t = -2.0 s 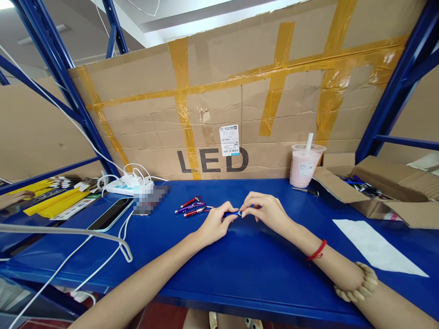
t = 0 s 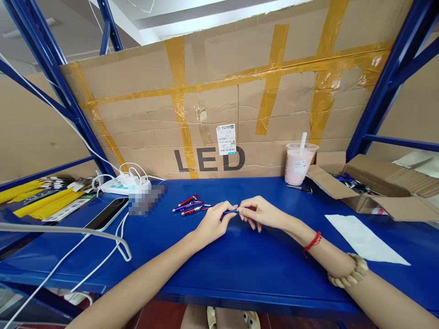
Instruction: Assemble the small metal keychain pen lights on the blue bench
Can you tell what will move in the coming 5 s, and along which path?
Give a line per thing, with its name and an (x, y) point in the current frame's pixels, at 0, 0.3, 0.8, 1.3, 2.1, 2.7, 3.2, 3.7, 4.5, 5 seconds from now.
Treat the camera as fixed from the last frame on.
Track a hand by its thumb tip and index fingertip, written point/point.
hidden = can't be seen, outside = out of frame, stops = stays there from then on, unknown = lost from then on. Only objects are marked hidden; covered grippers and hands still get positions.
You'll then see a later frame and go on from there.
left hand: (234, 212)/(234, 213) (231, 208)/(235, 206) (231, 204)/(236, 202) (230, 205)/(236, 205) (233, 208)/(236, 209) (233, 212)/(234, 212) (233, 212)/(236, 209) (236, 214)/(240, 210) stops
right hand: (234, 212)/(242, 220) (231, 206)/(239, 215) (234, 203)/(238, 205) (237, 204)/(234, 202) (236, 207)/(236, 205) (236, 210)/(238, 210) (235, 211)/(236, 212) (235, 209)/(238, 212) (237, 210)/(239, 210) (239, 211)/(239, 211)

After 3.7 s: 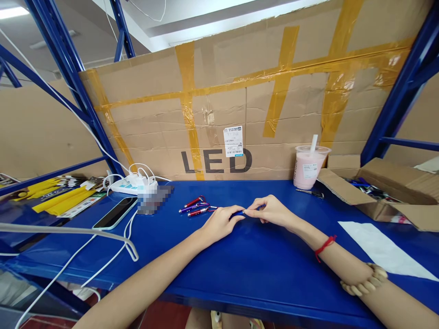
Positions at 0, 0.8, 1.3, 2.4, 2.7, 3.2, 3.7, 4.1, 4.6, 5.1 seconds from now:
left hand: (243, 217)/(247, 213) (241, 212)/(244, 218) (245, 216)/(247, 217) (242, 216)/(247, 217) (242, 210)/(245, 208) (242, 212)/(244, 213) (240, 214)/(239, 215) (241, 213)/(239, 215) (242, 212)/(240, 210) (243, 214)/(246, 218)
right hand: (243, 212)/(246, 215) (244, 213)/(246, 213) (247, 214)/(247, 214) (240, 215)/(249, 226) (244, 210)/(248, 209) (246, 210)/(245, 210) (245, 210)/(245, 212) (243, 212)/(245, 214) (244, 211)/(247, 212) (247, 213)/(249, 215)

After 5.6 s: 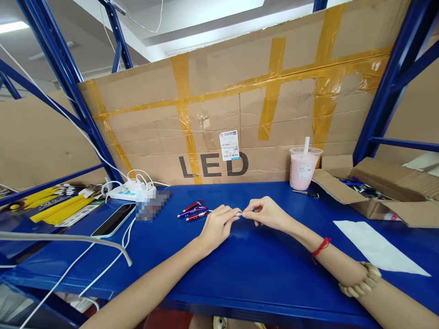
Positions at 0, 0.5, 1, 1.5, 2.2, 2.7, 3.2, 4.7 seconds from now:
blue metal keychain pen light: (237, 215) (237, 213) (231, 209) (231, 208) (233, 215) (234, 217) (231, 211) (230, 206)
left hand: (238, 215)/(244, 214) (237, 214)/(244, 209) (235, 208)/(241, 206) (235, 208)/(240, 208) (239, 216)/(242, 217) (239, 217)/(239, 218) (236, 212)/(241, 210) (233, 206)/(237, 206)
right hand: (241, 215)/(243, 218) (239, 215)/(243, 216) (240, 208)/(242, 205) (243, 207)/(239, 205) (243, 211)/(243, 214) (240, 218)/(246, 219) (237, 213)/(246, 217) (241, 204)/(239, 202)

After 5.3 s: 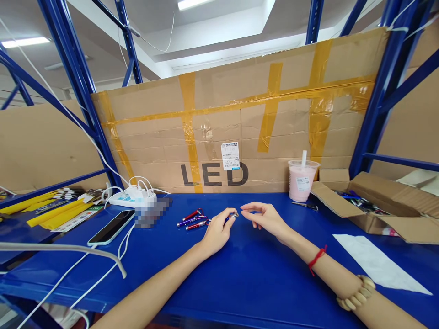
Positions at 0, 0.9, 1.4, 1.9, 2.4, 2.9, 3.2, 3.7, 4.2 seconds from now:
left hand: (234, 216)/(238, 215) (235, 217)/(239, 215) (235, 217)/(239, 215) (235, 217)/(238, 215) (236, 217)/(239, 216) (236, 218)/(239, 216) (237, 218)/(241, 217) (237, 219)/(241, 220) (237, 223)/(238, 227)
right hand: (241, 212)/(240, 209) (242, 213)/(240, 210) (242, 213)/(240, 211) (242, 210)/(240, 208) (240, 215)/(238, 210) (240, 217)/(237, 213) (241, 218)/(237, 216) (241, 220)/(238, 219) (242, 221)/(241, 225)

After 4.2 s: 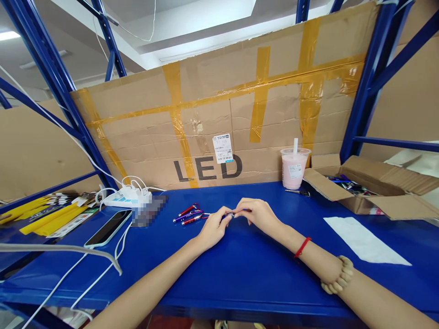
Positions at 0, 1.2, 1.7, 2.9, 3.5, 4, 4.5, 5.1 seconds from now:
blue metal keychain pen light: (227, 216) (228, 216) (225, 211) (228, 221) (228, 216) (233, 214) (234, 221) (231, 218)
left hand: (231, 215)/(232, 218) (232, 218)/(236, 217) (229, 211)/(231, 211) (233, 221)/(231, 224) (233, 217)/(233, 216) (232, 216)/(235, 219) (233, 221)/(238, 224) (233, 218)/(240, 214)
right hand: (236, 213)/(234, 217) (233, 214)/(235, 219) (234, 210)/(232, 207) (234, 220)/(238, 221) (235, 215)/(238, 217) (236, 216)/(239, 217) (236, 221)/(240, 228) (230, 216)/(239, 227)

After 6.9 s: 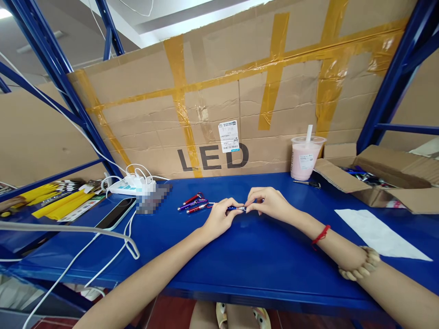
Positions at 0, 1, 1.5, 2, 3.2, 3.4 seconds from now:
blue metal keychain pen light: (235, 208) (235, 211) (234, 209) (233, 206) (226, 198) (225, 199)
left hand: (241, 210)/(242, 210) (243, 212)/(239, 214) (242, 210)/(238, 212) (242, 206)/(240, 204) (240, 197)/(229, 201) (237, 197)/(229, 201)
right hand: (246, 209)/(247, 210) (245, 209)/(248, 217) (242, 207)/(248, 217) (241, 204)/(245, 213) (240, 206)/(238, 206) (240, 204)/(235, 198)

